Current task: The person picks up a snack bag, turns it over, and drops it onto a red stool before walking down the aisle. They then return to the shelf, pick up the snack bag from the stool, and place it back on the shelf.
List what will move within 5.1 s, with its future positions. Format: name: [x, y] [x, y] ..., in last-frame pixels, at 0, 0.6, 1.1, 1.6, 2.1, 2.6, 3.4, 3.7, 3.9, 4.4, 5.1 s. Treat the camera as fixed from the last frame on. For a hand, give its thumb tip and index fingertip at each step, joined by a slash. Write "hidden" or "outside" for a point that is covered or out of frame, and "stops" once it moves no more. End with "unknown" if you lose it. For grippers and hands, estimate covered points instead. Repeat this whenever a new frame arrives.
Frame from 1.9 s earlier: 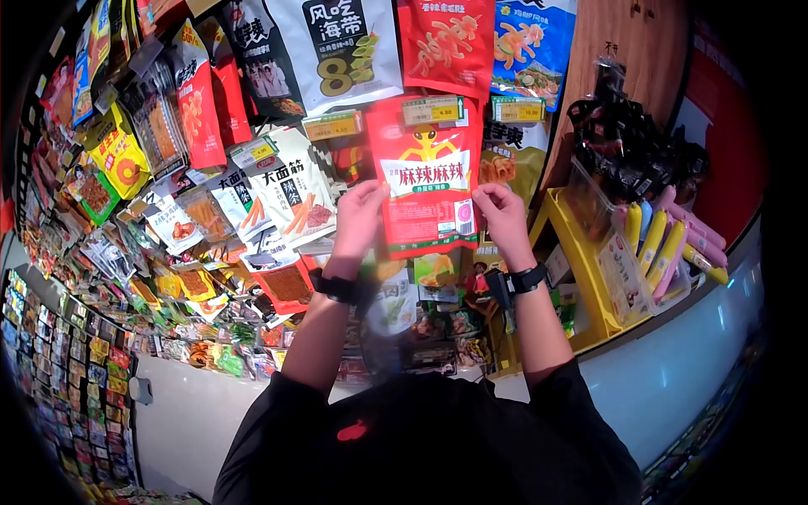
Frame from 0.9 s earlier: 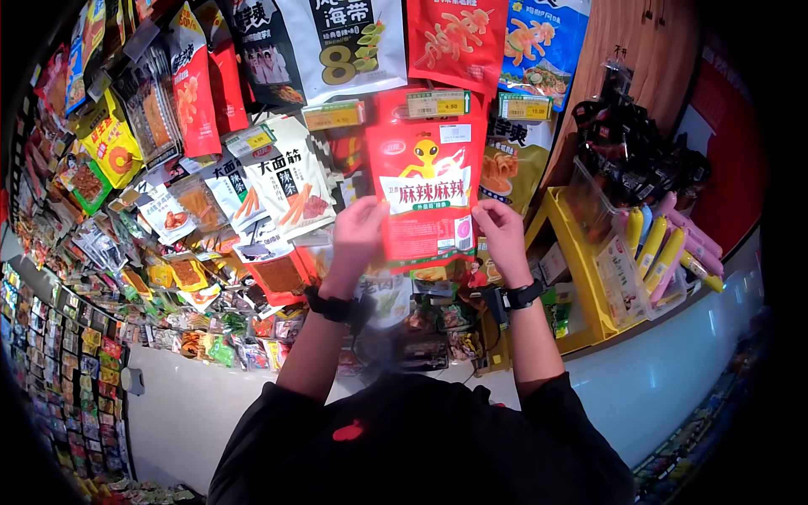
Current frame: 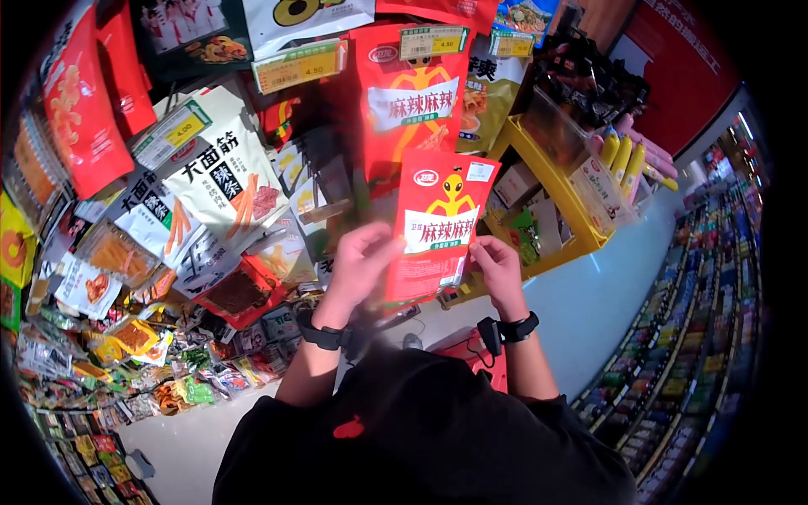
red snack bag with yellow alien: [438, 230] [475, 262] [476, 279] [526, 338] [558, 374] [554, 399] [573, 436] [574, 439] [576, 435] [570, 410] [563, 404]
left hand: [401, 240]/[400, 240] [456, 276]/[455, 271] [487, 306]/[484, 299] [530, 349]/[535, 342] [531, 368]/[529, 364] [534, 403]/[537, 393] [569, 435]/[570, 429] [572, 428]/[569, 424] [574, 420]/[571, 417] [565, 388]/[560, 388] [553, 383]/[549, 383]
right hand: [474, 242]/[470, 244] [463, 302]/[468, 282] [464, 328]/[474, 291] [535, 360]/[533, 341] [568, 393]/[568, 380] [563, 413]/[564, 402] [572, 449]/[570, 440] [573, 455]/[571, 448] [575, 453]/[573, 445] [566, 428]/[566, 424] [562, 421]/[561, 416]

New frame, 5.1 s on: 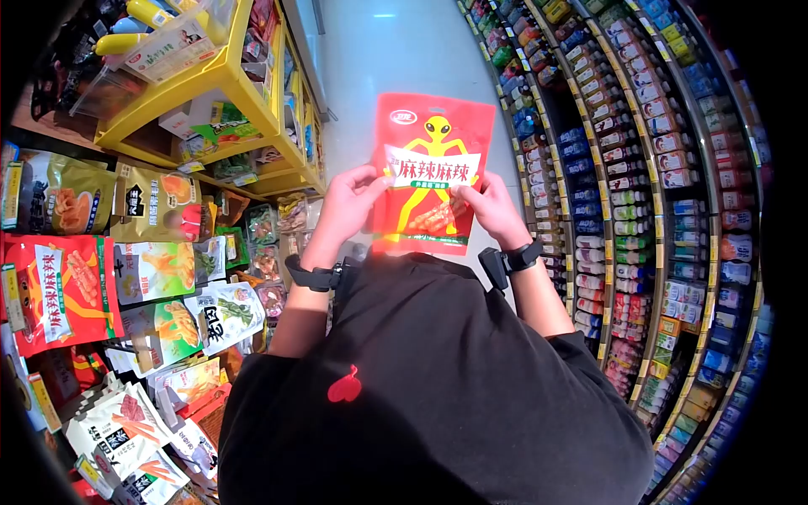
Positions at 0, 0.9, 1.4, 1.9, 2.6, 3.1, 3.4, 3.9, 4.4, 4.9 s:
red snack bag with yellow alien: [429, 174] [442, 158] [444, 176] [439, 193] [431, 190] [425, 181] stops
left hand: [387, 178]/[388, 180] [412, 163]/[411, 165] [419, 179]/[418, 182] [419, 193]/[415, 195] [411, 191]/[408, 193] [407, 182]/[403, 184] [410, 177]/[405, 178] [386, 209]/[382, 215] [366, 252]/[367, 256] [362, 253]/[363, 255]
right hand: [456, 184]/[452, 179] [486, 162]/[483, 164] [482, 173]/[478, 176] [468, 189]/[464, 192] [461, 183]/[456, 185] [456, 175]/[452, 178] [452, 173]/[449, 174] [467, 203]/[464, 208] [487, 228]/[483, 233] [508, 242]/[504, 245]

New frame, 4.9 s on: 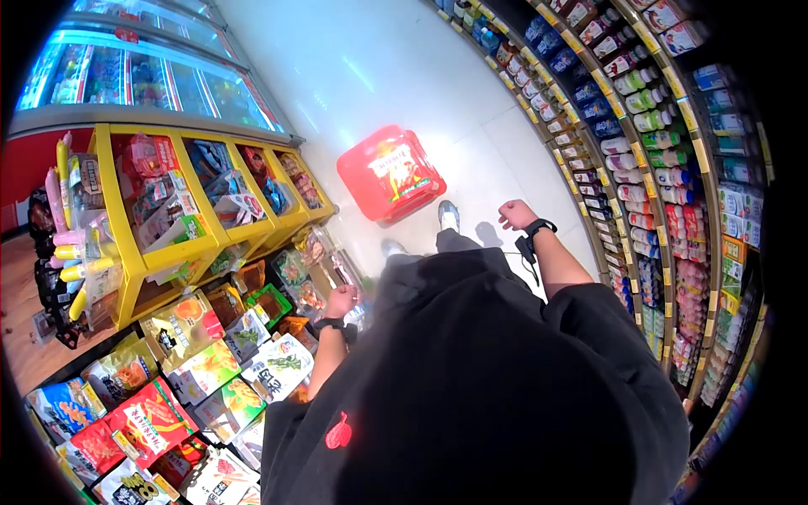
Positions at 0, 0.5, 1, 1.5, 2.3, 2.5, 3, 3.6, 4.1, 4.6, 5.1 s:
left hand: [353, 283]/[357, 283] [359, 275]/[362, 283] [369, 278]/[371, 283] [372, 292]/[375, 297] [366, 292]/[372, 289] [363, 296]/[369, 294] [364, 329]/[363, 322] [359, 321]/[360, 320] [352, 344]/[358, 343] [338, 341]/[340, 340] [264, 384]/[263, 381]
right hand: [500, 207]/[499, 210] [509, 223]/[507, 227] [498, 205]/[496, 210] [495, 200]/[495, 202] [461, 213]/[465, 214] [454, 213]/[459, 211] [432, 221]/[437, 219] [414, 228]/[422, 226] [373, 248]/[379, 243] [327, 275]/[333, 272] [241, 317]/[241, 312]

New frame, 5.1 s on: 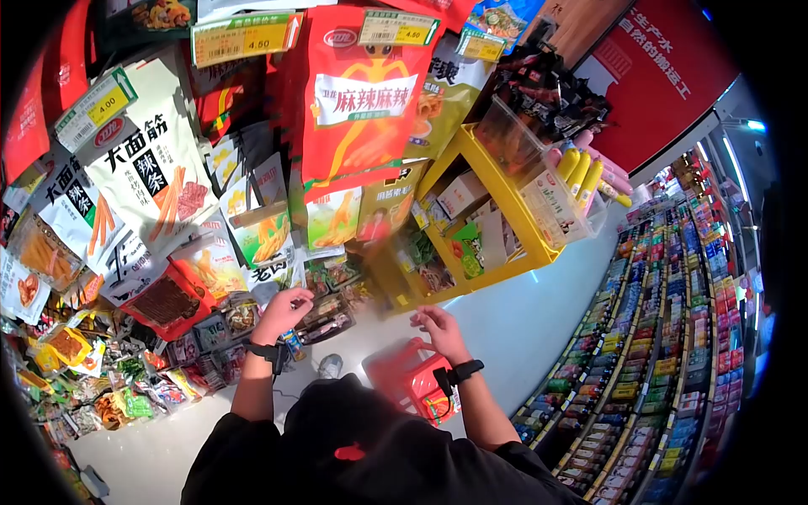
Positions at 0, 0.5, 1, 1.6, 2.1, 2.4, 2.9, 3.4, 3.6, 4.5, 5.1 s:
red snack bag with yellow alien: [365, 100] [365, 100] [365, 100] [369, 113] [395, 121] [437, 154] [500, 234] [583, 314] [598, 349] [615, 434] [604, 470]
left hand: [311, 301]/[310, 295] [288, 244]/[293, 239] [306, 196]/[297, 176] [319, 198]/[324, 176] [335, 207]/[332, 163] [361, 235]/[358, 185] [410, 299]/[411, 252] [512, 345]/[517, 299] [538, 361]/[545, 324] [587, 406]/[588, 403] [585, 446]/[586, 439]
right hand: [422, 316]/[419, 309] [433, 240]/[427, 225] [414, 195]/[412, 166] [434, 189]/[422, 177] [478, 208]/[463, 189] [499, 227]/[485, 208] [532, 288]/[523, 274] [578, 358]/[575, 347] [588, 389]/[586, 379] [595, 461]/[595, 453] [583, 489]/[590, 478]

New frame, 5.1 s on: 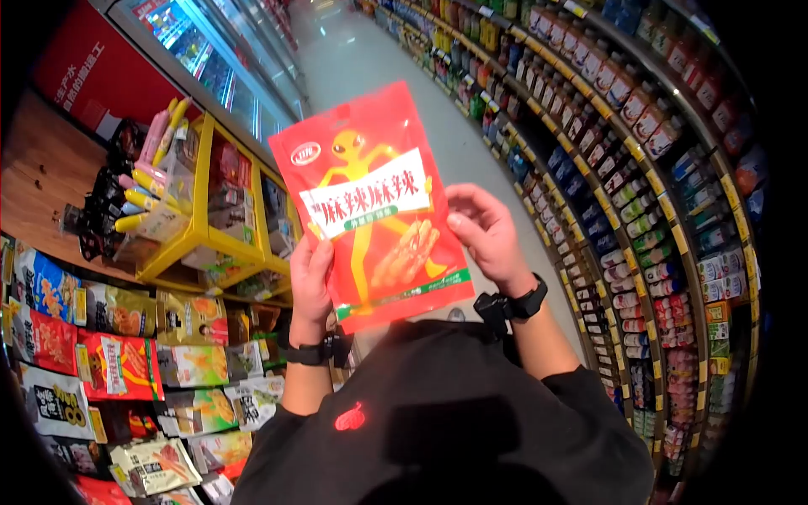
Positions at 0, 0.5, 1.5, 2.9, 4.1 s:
red snack bag with yellow alien: [372, 206] [383, 204] [437, 198] [434, 237] [422, 280]
left hand: [324, 238]/[338, 218] [346, 240]/[351, 218] [394, 219]/[402, 196] [400, 243]/[408, 241] [405, 284]/[405, 291]
right hand: [452, 214]/[441, 193] [472, 204]/[452, 199] [514, 198]/[486, 199] [476, 222]/[462, 231] [447, 276]/[450, 280]

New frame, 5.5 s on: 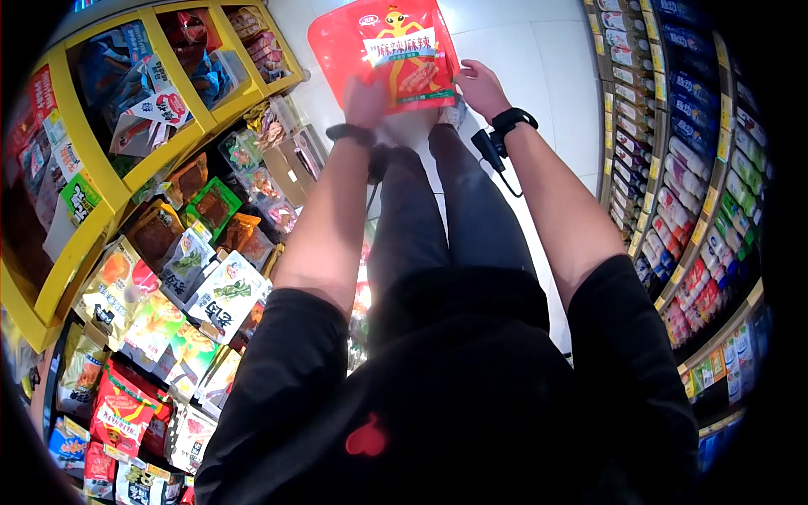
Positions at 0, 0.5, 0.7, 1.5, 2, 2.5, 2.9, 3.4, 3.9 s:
left hand: [383, 76]/[365, 73] [344, 177]/[344, 187] [326, 198]/[327, 207] [297, 210]/[297, 219] [298, 211]/[297, 215] [332, 251]/[335, 249] [366, 268]/[364, 270] [376, 283]/[374, 285] [381, 274]/[378, 274]
right hand: [457, 69]/[462, 61] [525, 141]/[521, 146] [524, 169]/[516, 170] [507, 225]/[502, 222] [500, 254]/[495, 249] [548, 260]/[542, 254] [558, 266]/[552, 264] [565, 248]/[559, 246] [569, 252]/[563, 250]

